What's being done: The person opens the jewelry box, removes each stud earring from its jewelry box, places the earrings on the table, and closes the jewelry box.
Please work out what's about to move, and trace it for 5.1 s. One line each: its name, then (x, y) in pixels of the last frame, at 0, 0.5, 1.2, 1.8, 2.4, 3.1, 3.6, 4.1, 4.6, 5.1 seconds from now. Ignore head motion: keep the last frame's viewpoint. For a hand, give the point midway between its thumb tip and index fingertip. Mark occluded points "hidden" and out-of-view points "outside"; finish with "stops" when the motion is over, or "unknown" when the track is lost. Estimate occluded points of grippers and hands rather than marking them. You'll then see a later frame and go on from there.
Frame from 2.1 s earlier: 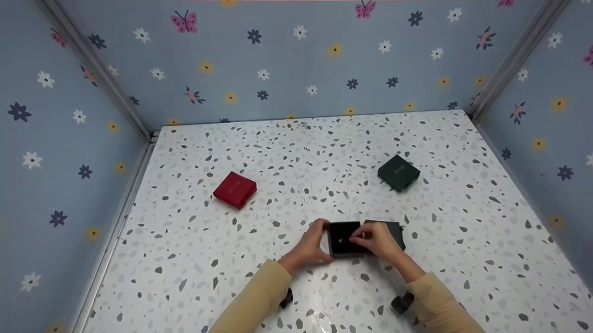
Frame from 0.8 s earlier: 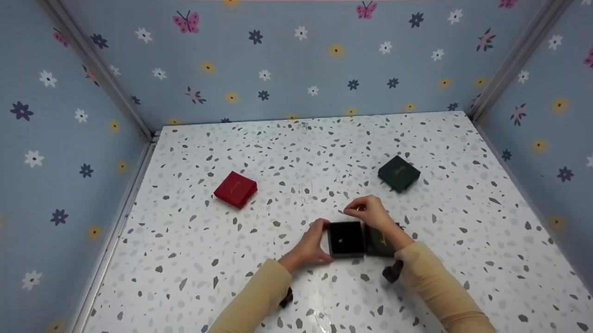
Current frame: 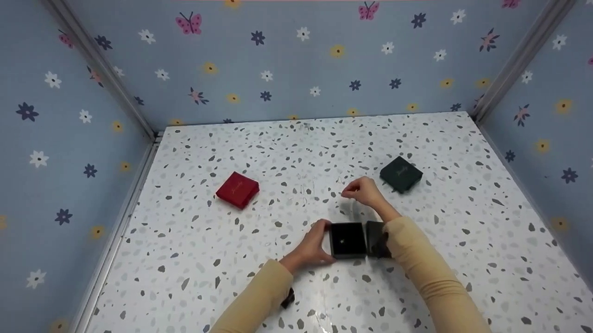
right hand: (336, 190) (334, 185) (334, 187) (333, 185) (338, 184) (335, 200) (335, 217) (335, 231) (336, 236) (335, 238)

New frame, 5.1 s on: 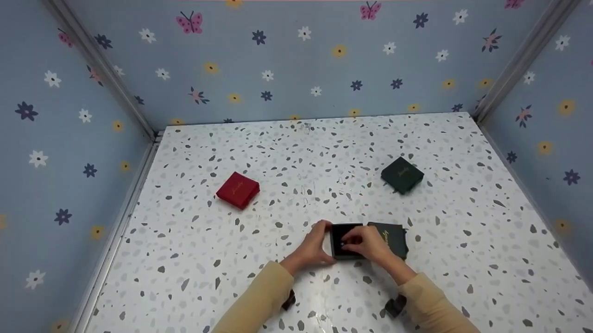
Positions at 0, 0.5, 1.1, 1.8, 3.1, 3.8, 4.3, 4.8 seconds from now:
small stud earring: (343, 243) (341, 244) (343, 244) (342, 242) (346, 218) (343, 204) stops
right hand: (336, 239) (334, 238) (336, 238) (336, 237) (340, 212) (337, 198) stops

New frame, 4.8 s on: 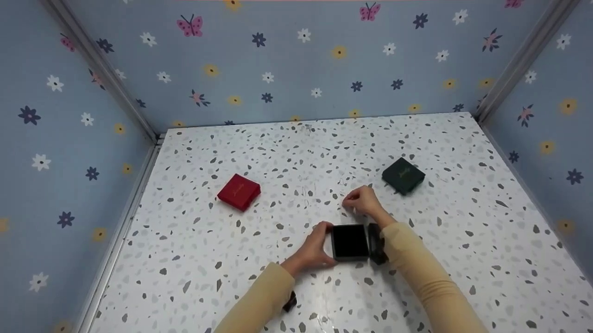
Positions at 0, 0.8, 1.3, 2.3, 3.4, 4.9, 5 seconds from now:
right hand: (337, 198) (341, 196) (347, 204) (364, 223) (368, 238) stops

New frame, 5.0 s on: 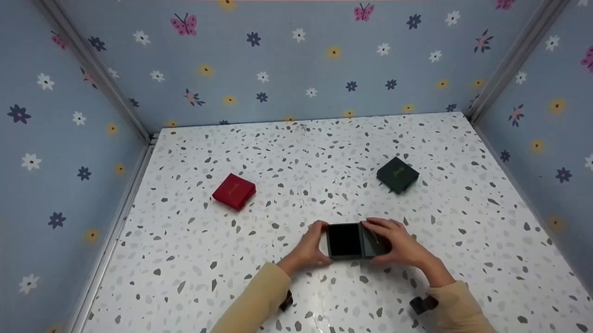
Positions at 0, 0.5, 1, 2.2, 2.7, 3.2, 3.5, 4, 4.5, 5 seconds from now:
dark green jewelry box cover with gold lettering: (377, 240) (366, 240) (349, 241) (342, 241) (342, 242) (342, 242) (343, 243) (344, 241) stops
jewelry box tray with black lining: (345, 240) (340, 241) (330, 242) hidden hidden hidden hidden hidden hidden hidden
left hand: (324, 239) (324, 239) (324, 239) (324, 237) (326, 238) (326, 238) (326, 238) (325, 237) (331, 236) (339, 236)
right hand: (360, 237) (349, 237) (335, 238) (327, 237) (327, 238) (327, 238) (327, 238) (330, 236) (350, 216) (370, 189)

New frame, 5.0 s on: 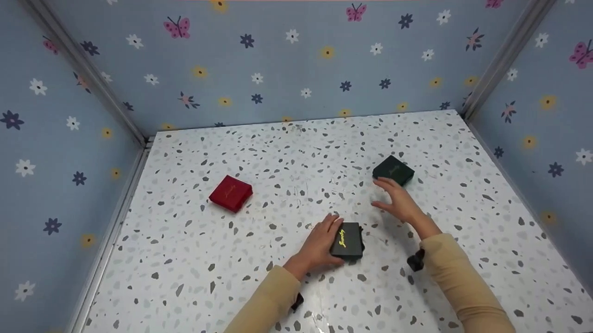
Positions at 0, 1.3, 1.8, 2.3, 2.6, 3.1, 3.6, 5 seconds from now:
dark green jewelry box cover with gold lettering: (346, 240) (347, 240) (348, 240) (344, 240) (339, 239) (328, 236) (313, 233) (266, 231)
dark green jewelry box with gold lettering: (393, 172) (390, 171) (390, 172) (391, 171) (392, 171) (391, 179) (383, 193) (347, 240)
left hand: (337, 236) (336, 235) (336, 236) (332, 235) (328, 235) (317, 231) (302, 229) (257, 228)
right hand: (366, 188) (385, 167) (384, 169) unknown

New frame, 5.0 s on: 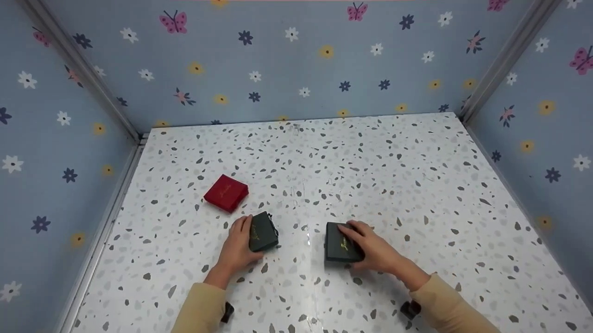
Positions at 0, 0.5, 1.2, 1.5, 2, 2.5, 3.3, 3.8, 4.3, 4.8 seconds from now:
dark green jewelry box cover with gold lettering: (261, 232) (242, 234) (225, 237) (223, 237) (222, 235) (217, 239) stops
dark green jewelry box with gold lettering: (344, 243) (335, 250) stops
left hand: (252, 229) (233, 231) (215, 235) (214, 234) (216, 229) (246, 227) (291, 241) (303, 246) (307, 244) (310, 245)
right hand: (338, 241) (328, 248) stops

